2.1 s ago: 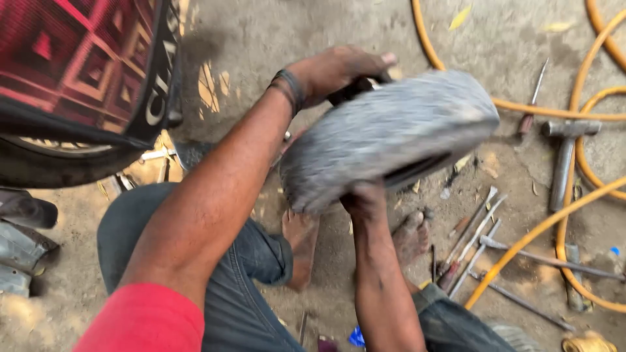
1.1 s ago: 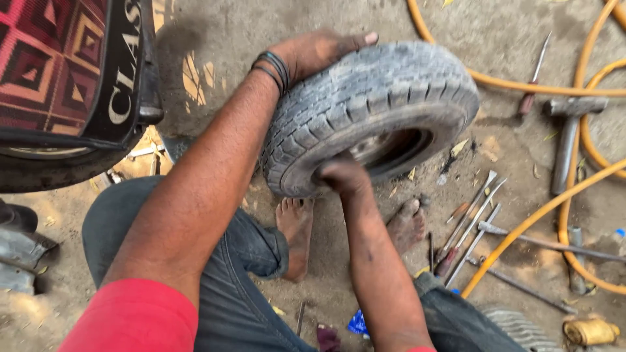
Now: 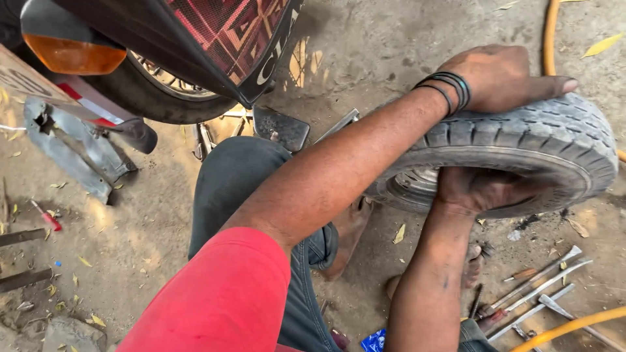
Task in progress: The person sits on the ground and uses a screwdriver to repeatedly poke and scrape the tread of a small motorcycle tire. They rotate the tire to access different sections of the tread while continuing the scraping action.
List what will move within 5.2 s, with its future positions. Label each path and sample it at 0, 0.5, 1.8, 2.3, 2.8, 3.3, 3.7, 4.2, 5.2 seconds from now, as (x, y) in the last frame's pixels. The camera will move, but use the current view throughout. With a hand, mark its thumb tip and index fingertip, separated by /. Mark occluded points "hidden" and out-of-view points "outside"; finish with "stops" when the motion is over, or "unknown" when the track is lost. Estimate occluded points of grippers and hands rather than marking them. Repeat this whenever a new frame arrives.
small worn grey tire on a metal rim: (494, 154) (491, 146) (483, 145) (476, 143) (482, 153) (477, 147) stops
left hand: (587, 87)/(517, 97) (587, 76)/(512, 100) (583, 75)/(501, 85) (575, 69)/(493, 94) (553, 98)/(516, 91) (548, 81)/(502, 92) (554, 83)/(508, 93) (556, 89)/(516, 93) (561, 81)/(511, 90)
right hand: (535, 181)/(520, 123) (530, 170)/(509, 112) (536, 176)/(511, 117) (519, 164)/(497, 126) (461, 165)/(454, 141) (537, 165)/(521, 118) (519, 162)/(494, 119) (519, 169)/(501, 127) (447, 146)/(440, 123)

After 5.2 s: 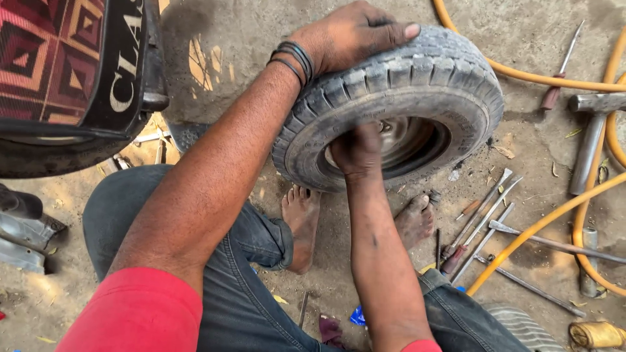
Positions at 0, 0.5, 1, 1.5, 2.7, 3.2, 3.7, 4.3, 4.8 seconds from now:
small worn grey tire on a metal rim: (388, 110) (379, 117) (381, 107) (383, 107) (383, 118) (375, 116) (394, 165) (419, 219) (417, 221)
left hand: (433, 29)/(402, 47) (401, 11)/(379, 47) (389, 19)/(371, 57) (398, 22)/(380, 56) (394, 47)/(386, 52) (391, 40)/(378, 55) (468, 95)/(428, 98) (470, 203)/(470, 167) (472, 201)/(464, 165)
right hand: (365, 115)/(355, 93) (447, 128)/(418, 85) (427, 116)/(391, 79) (434, 114)/(398, 74) (448, 127)/(413, 87) (319, 145)/(325, 102) (523, 137)/(472, 89) (546, 187)/(510, 140) (549, 207)/(516, 162)

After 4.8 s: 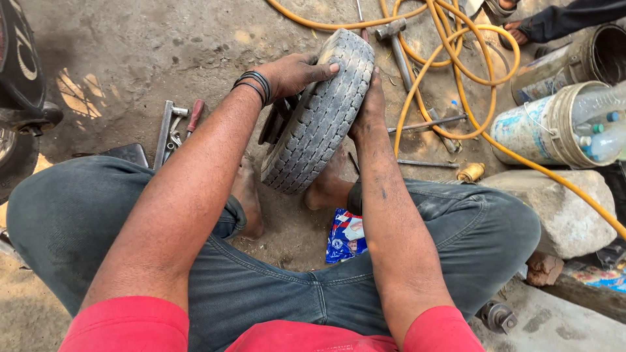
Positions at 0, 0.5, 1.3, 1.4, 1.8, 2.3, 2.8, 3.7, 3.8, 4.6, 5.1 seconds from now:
small worn grey tire on a metal rim: (319, 111) (326, 116) (318, 129) (312, 128) (340, 146) (306, 137) (311, 130) (325, 109) (325, 109) (328, 105) (338, 108)
screwdriver with a bright red handle: hidden hidden hidden hidden hidden hidden hidden (391, 94) (402, 94) (410, 115) (399, 143)
left hand: (339, 69)/(329, 67) (336, 86)/(339, 75) (320, 89)/(314, 75) (297, 99)/(300, 95) (325, 125)/(336, 105) (286, 109)/(289, 95) (294, 90)/(285, 88) (396, 87)/(397, 82) (370, 95)/(371, 82) (321, 54)/(319, 32) (355, 90)/(346, 76)
right hand: (381, 59)/(354, 50) (493, 99)/(504, 100) (519, 80)/(519, 73) (561, 153)/(552, 153) (497, 297)/(493, 298) (411, 253)/(412, 253) (461, 264)/(450, 261) (383, 127)/(396, 74) (395, 113)/(404, 79) (401, 123)/(415, 110) (392, 149)/(387, 134)

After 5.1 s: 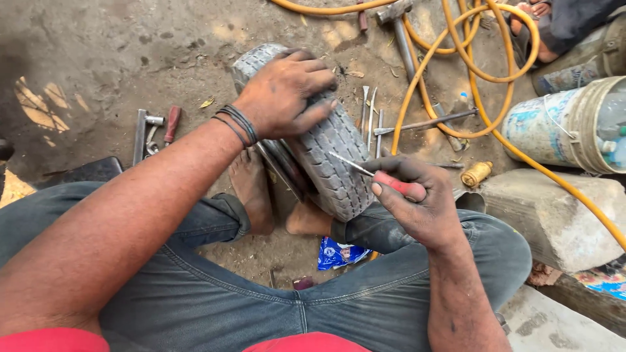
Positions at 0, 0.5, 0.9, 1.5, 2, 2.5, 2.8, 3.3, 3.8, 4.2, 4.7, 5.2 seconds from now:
small worn grey tire on a metal rim: (308, 135) (307, 135) (309, 132) (309, 122) (315, 120) (311, 124) (311, 125) (318, 121) (302, 134) (297, 159) (258, 148) (258, 148)
screwdriver with a bright red handle: (383, 179) (384, 179) (383, 169) (355, 180) (335, 181) (372, 180) (374, 183) (385, 164) (349, 166) (339, 169) (270, 189) (242, 185)
left hand: (331, 107)/(321, 88) (331, 106)/(323, 82) (338, 104)/(330, 85) (330, 78)/(328, 68) (330, 75)/(330, 66) (331, 82)/(333, 68) (334, 83)/(335, 71) (354, 87)/(349, 74) (323, 85)/(324, 70) (295, 93)/(286, 58) (288, 253)/(282, 182) (254, 222)/(244, 137)
right hand: (374, 187)/(370, 166) (374, 188)/(373, 170) (371, 182)/(369, 164) (346, 183)/(350, 160) (329, 185)/(344, 159) (367, 187)/(371, 163) (366, 190)/(370, 166) (378, 174)/(379, 157) (335, 190)/(348, 160) (301, 171)/(312, 182) (236, 183)/(263, 176) (224, 127)/(247, 145)

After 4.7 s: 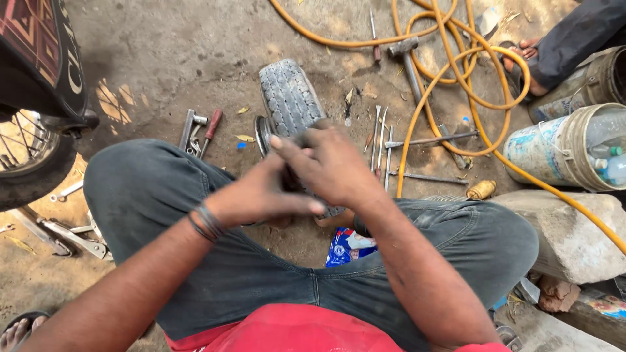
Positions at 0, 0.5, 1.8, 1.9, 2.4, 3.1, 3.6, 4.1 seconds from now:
small worn grey tire on a metal rim: (296, 127) (296, 127) (265, 126) (264, 125) (264, 130) (266, 134) (272, 132) (280, 138)
screwdriver with a bright red handle: (303, 156) (280, 156) (182, 133) (184, 134) (182, 118) (189, 117) (225, 151) (194, 116)
left hand: (315, 209)/(311, 157) (289, 181)/(285, 119) (196, 143)/(186, 131) (195, 147)/(189, 130) (186, 131)/(185, 117) (207, 129)/(182, 134) (238, 160)/(218, 138) (205, 117)/(181, 132)
right hand: (280, 144)/(297, 151) (274, 105)/(285, 129) (262, 125)/(237, 126) (264, 124)/(238, 126) (267, 125)/(241, 128) (275, 137)/(246, 139) (281, 128)/(255, 129) (300, 134)/(283, 119)

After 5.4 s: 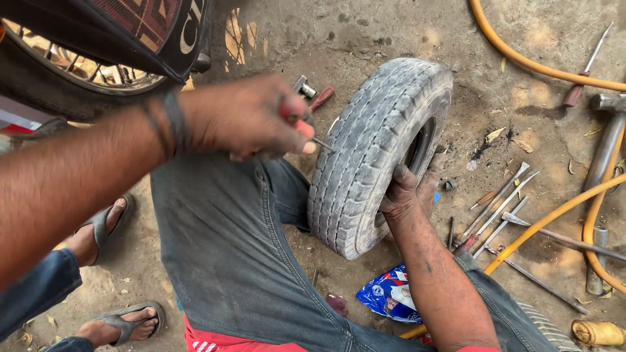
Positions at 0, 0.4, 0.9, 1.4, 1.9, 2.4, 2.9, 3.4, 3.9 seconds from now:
small worn grey tire on a metal rim: (379, 158) (381, 159) (375, 166) (381, 157) (382, 155) (395, 152) (399, 153) (396, 153) (386, 160)
screwdriver with a bright red handle: (305, 129) (367, 151) (400, 108) (299, 123) (301, 163) (321, 193) (318, 183) (327, 184) hidden
left hand: (313, 151)/(300, 147) (352, 157)/(335, 148) (367, 140)/(354, 132) (328, 139)/(297, 129) (319, 175)/(299, 162) (336, 200)/(321, 187) (332, 185)/(330, 186) (346, 196)/(330, 177) (395, 173)/(405, 154)
right hand: (399, 168)/(368, 149) (398, 165)/(368, 147) (399, 163)/(371, 147) (402, 169)/(375, 149) (411, 167)/(382, 140) (427, 161)/(390, 134) (434, 160)/(392, 134) (427, 163)/(392, 136) (408, 169)/(394, 142)

